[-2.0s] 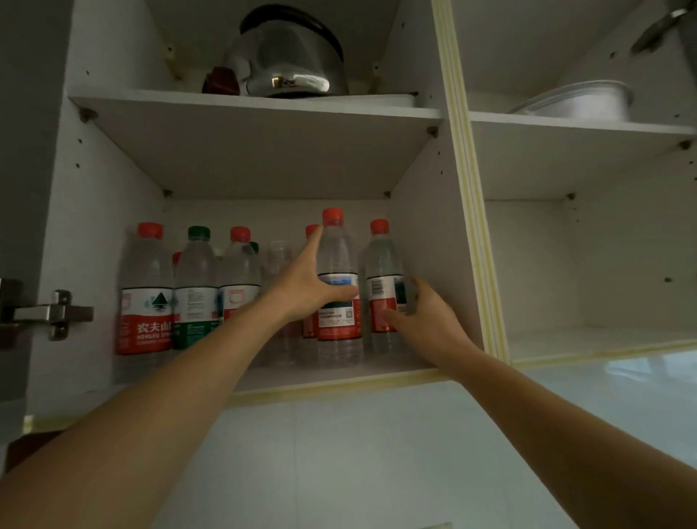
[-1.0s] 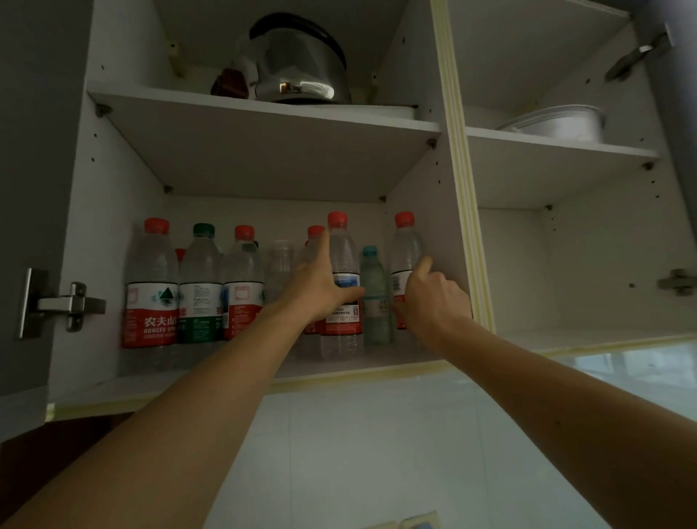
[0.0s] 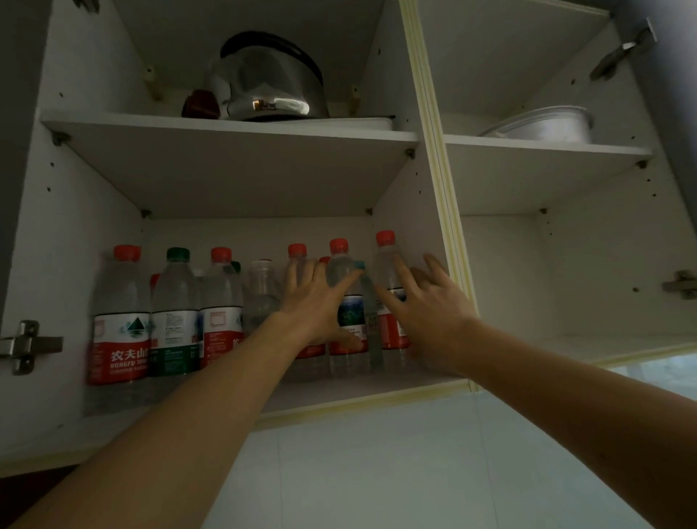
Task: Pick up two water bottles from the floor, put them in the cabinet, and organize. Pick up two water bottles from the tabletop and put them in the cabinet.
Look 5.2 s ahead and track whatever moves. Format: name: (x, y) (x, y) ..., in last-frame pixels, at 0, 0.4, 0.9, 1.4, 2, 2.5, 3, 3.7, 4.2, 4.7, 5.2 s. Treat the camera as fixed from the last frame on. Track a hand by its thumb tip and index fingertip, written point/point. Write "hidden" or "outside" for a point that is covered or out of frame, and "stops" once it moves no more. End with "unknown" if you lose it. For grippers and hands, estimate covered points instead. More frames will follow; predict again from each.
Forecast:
left hand: (362, 339)/(359, 262) (359, 327)/(351, 263) (363, 345)/(351, 267) (359, 343)/(348, 273) (366, 336)/(354, 337) outside outside outside outside outside outside
right hand: (404, 346)/(374, 271) (403, 340)/(382, 270) (390, 342)/(380, 274) (391, 344)/(381, 292) (420, 349)/(414, 348) outside outside outside outside outside outside

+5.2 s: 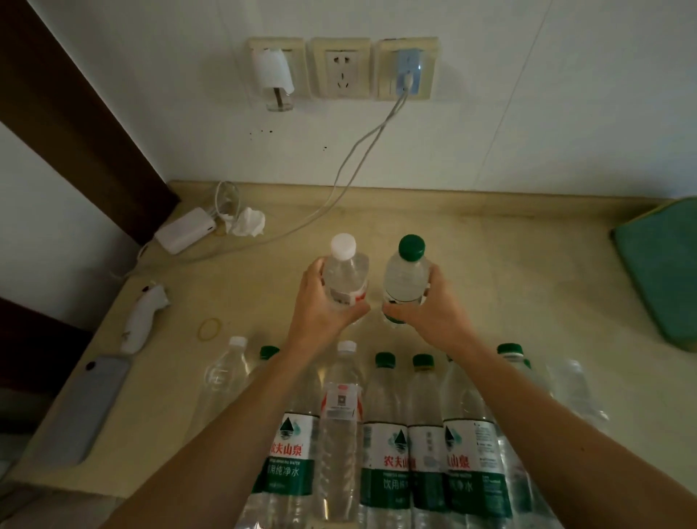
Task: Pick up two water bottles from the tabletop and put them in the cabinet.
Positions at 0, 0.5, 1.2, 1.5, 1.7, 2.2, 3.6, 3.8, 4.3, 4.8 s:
green-capped water bottle with green and white label: (405, 281) (422, 285) hidden hidden hidden hidden hidden hidden hidden hidden

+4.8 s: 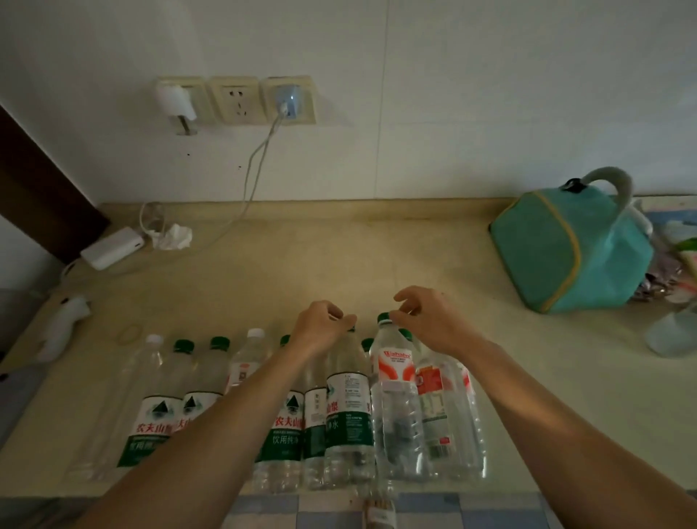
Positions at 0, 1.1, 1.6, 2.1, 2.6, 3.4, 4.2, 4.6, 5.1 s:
green-capped water bottle with green and white label: (348, 406) (334, 255) (329, 262) (323, 267) (319, 259) hidden hidden hidden hidden
green-capped Wahaha bottle with red and white label: (397, 398) (388, 255) (394, 251) (392, 252) (398, 245) hidden hidden hidden hidden
left hand: (355, 314)/(343, 315) (333, 225)/(320, 207) (329, 239)/(316, 224) (347, 284)/(308, 255) (344, 275)/(313, 251) unknown
right hand: (389, 310)/(393, 298) (373, 236)/(378, 215) (385, 228)/(389, 212) (376, 281)/(388, 248) (379, 275)/(391, 254) unknown

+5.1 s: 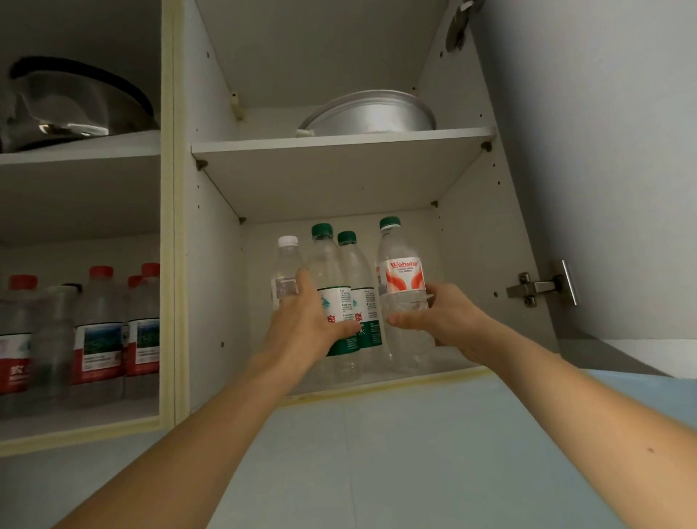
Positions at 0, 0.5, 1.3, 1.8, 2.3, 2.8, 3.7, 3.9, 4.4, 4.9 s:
green-capped water bottle with green and white label: (333, 305) (351, 304) (354, 298) stops
left hand: (360, 325)/(318, 275) (374, 322)/(339, 279) (361, 302)/(350, 313) (356, 519)/outside outside outside outside outside outside outside
right hand: (385, 317)/(395, 301) (386, 316)/(401, 299) (423, 318)/(430, 296) outside outside outside outside outside outside outside

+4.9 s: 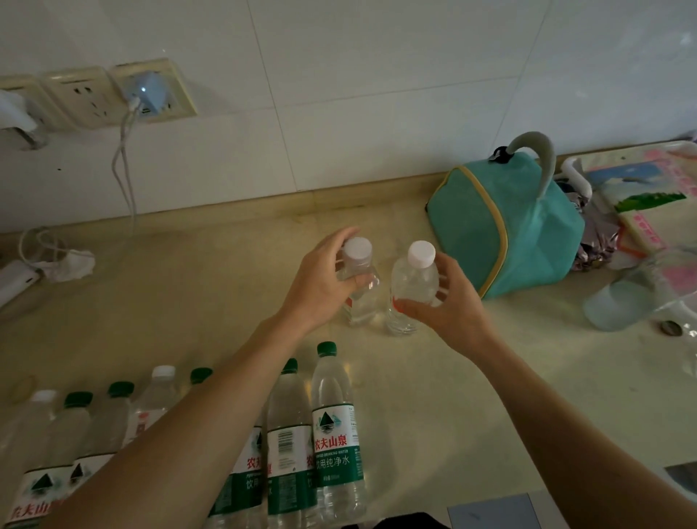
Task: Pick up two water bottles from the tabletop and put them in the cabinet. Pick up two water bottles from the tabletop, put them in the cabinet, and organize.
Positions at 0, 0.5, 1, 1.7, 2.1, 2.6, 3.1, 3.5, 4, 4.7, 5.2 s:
clear bottle with translucent cap and small red label: (358, 284) (356, 281) (286, 228) hidden hidden hidden hidden hidden hidden hidden hidden
white-capped Wahaha bottle with red and white label: (412, 290) (410, 288) (408, 262) hidden hidden hidden hidden hidden hidden hidden hidden
left hand: (374, 278)/(358, 230) (375, 307)/(347, 269) (321, 256)/(284, 209) unknown
right hand: (393, 304)/(424, 255) (392, 319)/(412, 277) (377, 295)/(411, 249) unknown

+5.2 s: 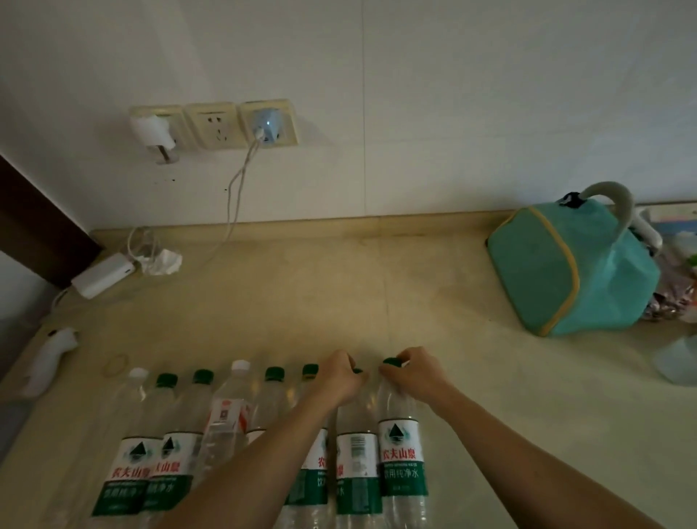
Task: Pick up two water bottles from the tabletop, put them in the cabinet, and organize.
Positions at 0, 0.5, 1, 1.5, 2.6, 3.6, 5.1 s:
green-capped water bottle with green and white label: (357, 453) (364, 388) (368, 328) (368, 333) (334, 282) hidden hidden
green-capped water bottle with green and white label: (401, 445) (411, 373) (420, 331) (419, 328) (443, 292) hidden hidden
left hand: (368, 369)/(351, 360) (365, 312)/(358, 296) (371, 297)/(365, 269) (379, 311)/(359, 275) (370, 308)/(335, 272) unknown
right hand: (381, 365)/(391, 372) (400, 305)/(403, 300) (419, 304)/(423, 281) (413, 319)/(433, 278) (404, 324)/(433, 287) unknown

